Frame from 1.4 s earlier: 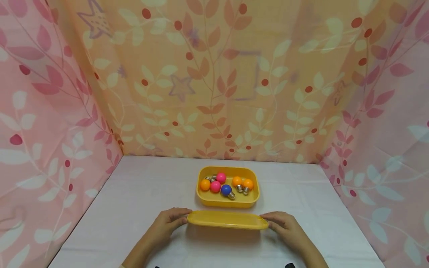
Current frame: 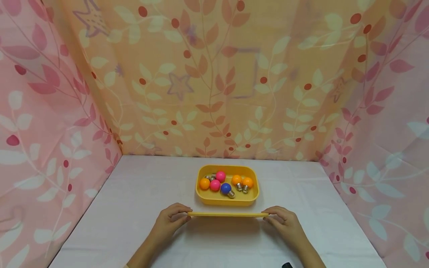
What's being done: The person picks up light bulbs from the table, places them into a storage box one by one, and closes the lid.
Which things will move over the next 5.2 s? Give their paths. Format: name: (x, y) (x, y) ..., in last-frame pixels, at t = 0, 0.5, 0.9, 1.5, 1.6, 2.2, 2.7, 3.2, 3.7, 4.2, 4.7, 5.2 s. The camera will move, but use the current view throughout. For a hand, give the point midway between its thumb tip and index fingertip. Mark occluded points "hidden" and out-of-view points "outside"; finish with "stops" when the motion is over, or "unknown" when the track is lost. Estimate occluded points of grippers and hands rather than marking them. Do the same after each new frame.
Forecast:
yellow plastic box lid: (228, 214) (227, 211) (228, 207) (228, 195) (228, 192) (229, 185) (230, 186) (230, 187) (231, 186) (230, 183) stops
left hand: (190, 216) (189, 214) (190, 211) (190, 192) (190, 189) (190, 183) (196, 188) (193, 192) (195, 190) (195, 187) stops
right hand: (264, 218) (265, 216) (265, 211) (266, 198) (266, 196) (267, 186) (265, 194) (266, 198) (266, 196) (264, 192) (261, 194) (259, 192)

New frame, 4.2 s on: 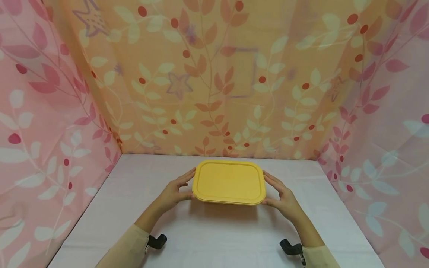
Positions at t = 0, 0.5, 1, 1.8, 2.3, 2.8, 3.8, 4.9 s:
right hand: (262, 190) (260, 192) (258, 190) (255, 186) (254, 186) (254, 186) (255, 189) (257, 196)

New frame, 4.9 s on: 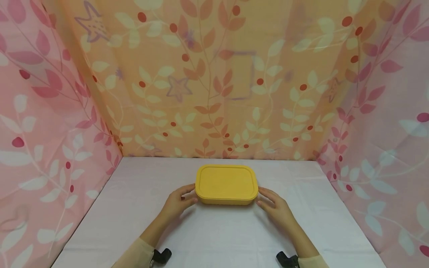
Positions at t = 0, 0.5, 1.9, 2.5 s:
left hand: (196, 193) (194, 200) (187, 208) (186, 209)
right hand: (257, 196) (258, 201) (267, 205) (269, 205)

